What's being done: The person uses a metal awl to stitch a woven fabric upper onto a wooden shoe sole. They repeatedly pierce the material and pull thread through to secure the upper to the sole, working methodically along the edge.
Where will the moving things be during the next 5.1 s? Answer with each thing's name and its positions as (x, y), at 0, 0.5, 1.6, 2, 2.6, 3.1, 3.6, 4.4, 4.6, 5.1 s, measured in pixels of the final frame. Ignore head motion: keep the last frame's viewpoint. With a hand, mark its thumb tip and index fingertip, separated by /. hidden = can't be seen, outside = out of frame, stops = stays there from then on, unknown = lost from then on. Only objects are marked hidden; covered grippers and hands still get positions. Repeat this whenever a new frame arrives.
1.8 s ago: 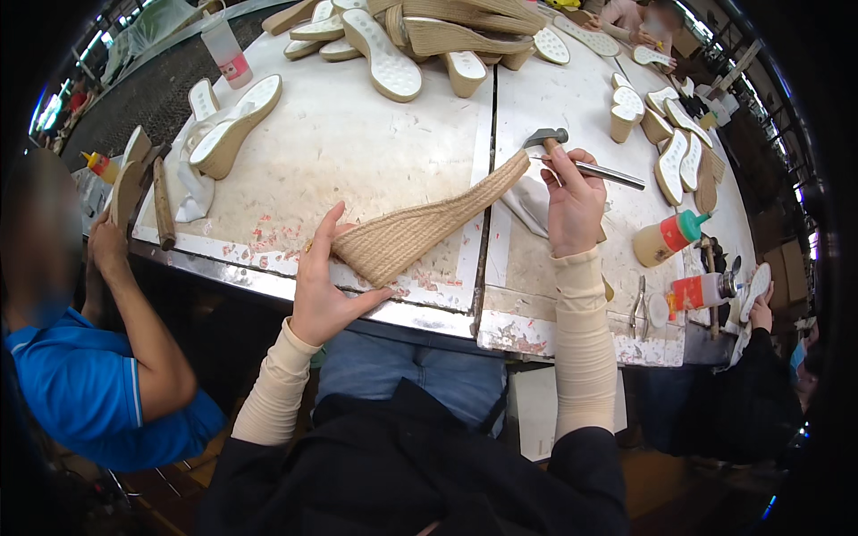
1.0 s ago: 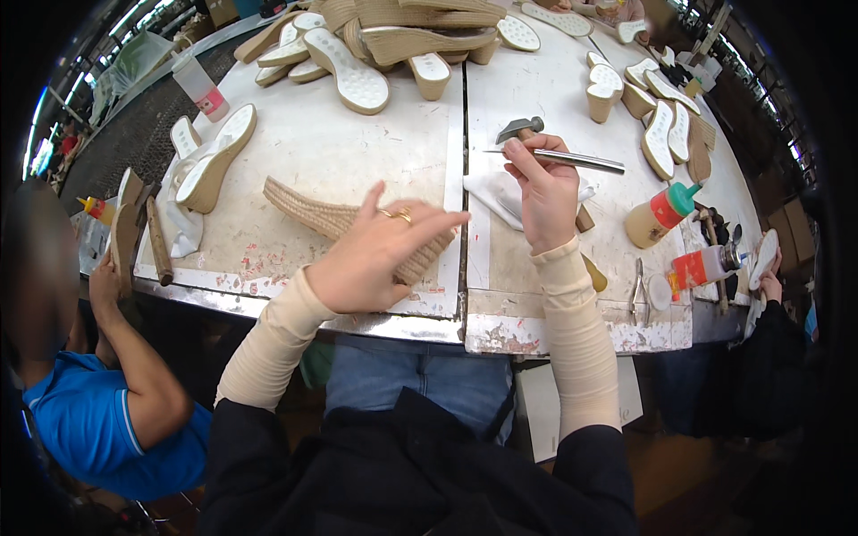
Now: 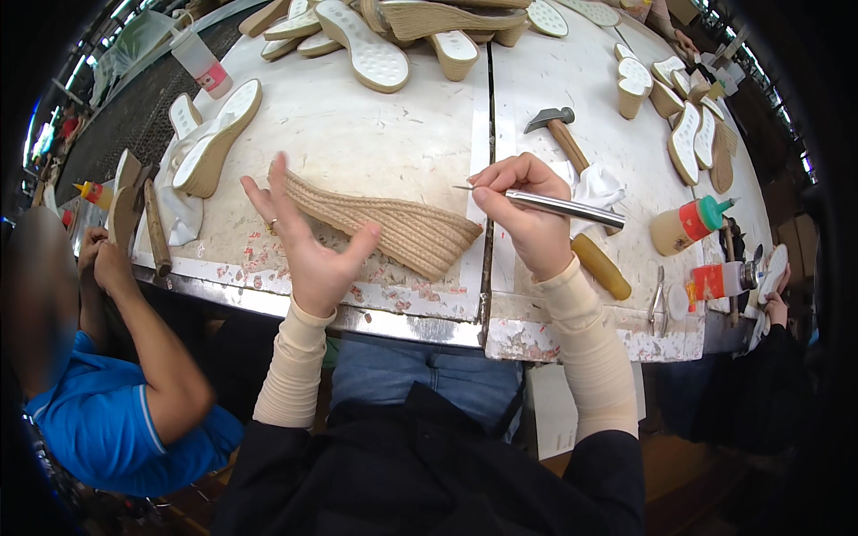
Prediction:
metal awl with chrome handle: (547, 204) (513, 238) (512, 204) (512, 192) (508, 195) (509, 187) (506, 208) (506, 193) stops
left hand: (376, 227)/(294, 157) (404, 223)/(384, 172) (411, 231)/(393, 209) (411, 228)/(393, 205) unknown
right hand: (477, 192)/(494, 190) (439, 227)/(455, 223) (444, 214)/(460, 201) (446, 203)/(462, 191) (438, 208)/(457, 194) (441, 203)/(460, 188) (429, 216)/(446, 201) (431, 206)/(450, 192) stops

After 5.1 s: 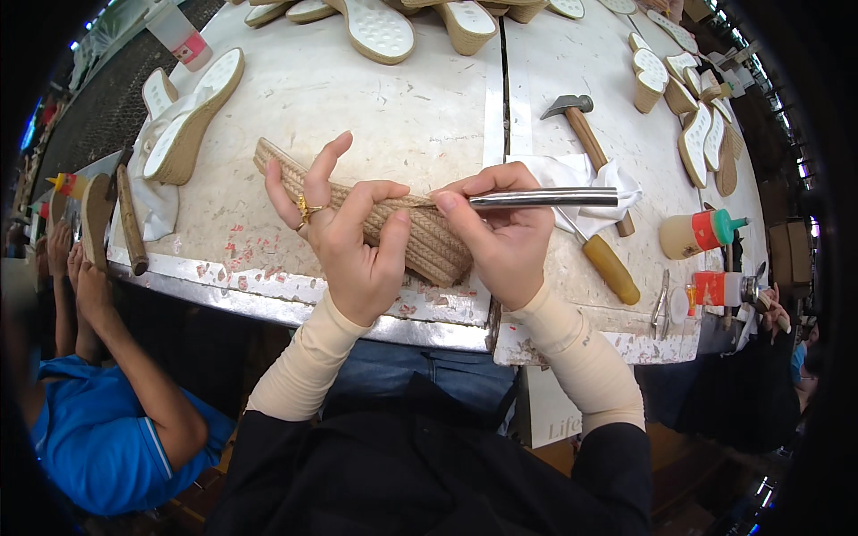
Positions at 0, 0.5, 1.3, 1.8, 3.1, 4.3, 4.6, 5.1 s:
metal awl with chrome handle: (526, 198) (524, 197) (529, 192) (523, 202) (507, 167) (503, 176) (508, 167) (515, 158)
right hand: (440, 202)/(460, 190) (439, 201)/(460, 189) (445, 199)/(467, 186) (440, 204)/(464, 190) (424, 190)/(445, 175) (416, 193)/(439, 178) (420, 187)/(443, 172) (448, 165)/(466, 153)

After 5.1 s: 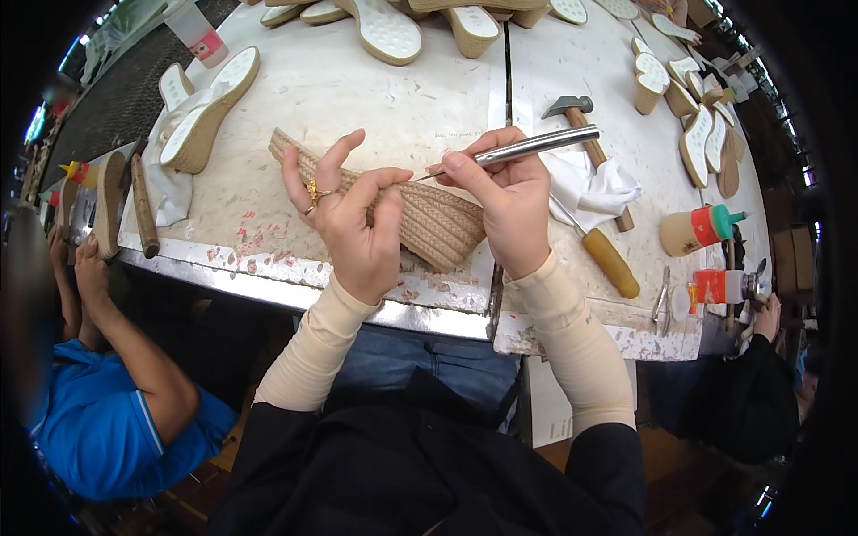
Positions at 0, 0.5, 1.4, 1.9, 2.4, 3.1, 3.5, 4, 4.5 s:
metal awl with chrome handle: (515, 150) (535, 153) (478, 224) (484, 225) (490, 213) (494, 156) (484, 176) (485, 174) (482, 168)
left hand: (392, 196)/(403, 178) (369, 196)/(281, 128) (363, 198)/(290, 130) (366, 195)/(291, 130) (366, 192)/(291, 130) (383, 188)/(295, 129) (361, 197)/(296, 130) stops
right hand: (451, 156)/(469, 145) (459, 139)/(479, 134) (397, 202)/(417, 199) (404, 201)/(424, 198) (406, 199)/(427, 195) (403, 171)/(426, 161) (395, 181)/(412, 172) (398, 184)/(418, 174) (396, 177)/(414, 170)

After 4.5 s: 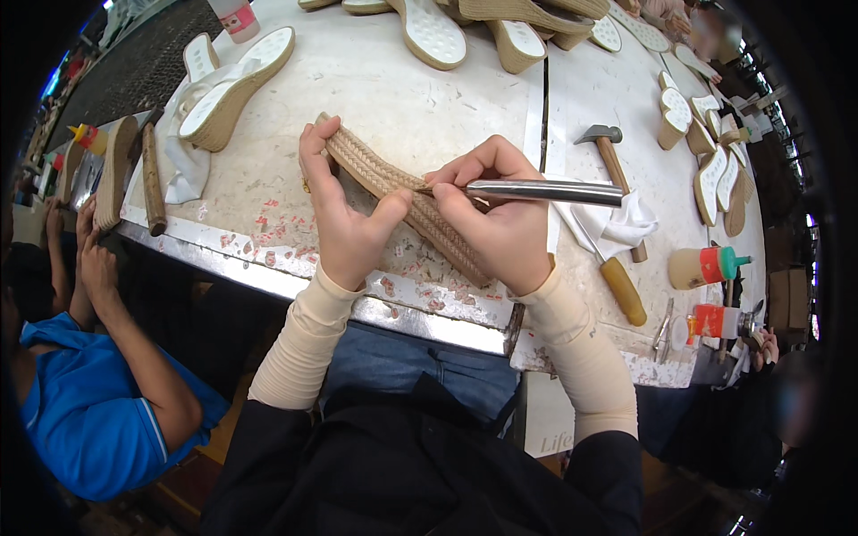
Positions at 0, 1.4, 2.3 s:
woven jute wedge sole: (414, 202) (399, 189) (402, 191)
metal awl with chrome handle: (527, 190) (506, 238) (509, 233)
right hand: (440, 186)/(460, 182) (420, 203)/(440, 201) (425, 199)/(447, 198)

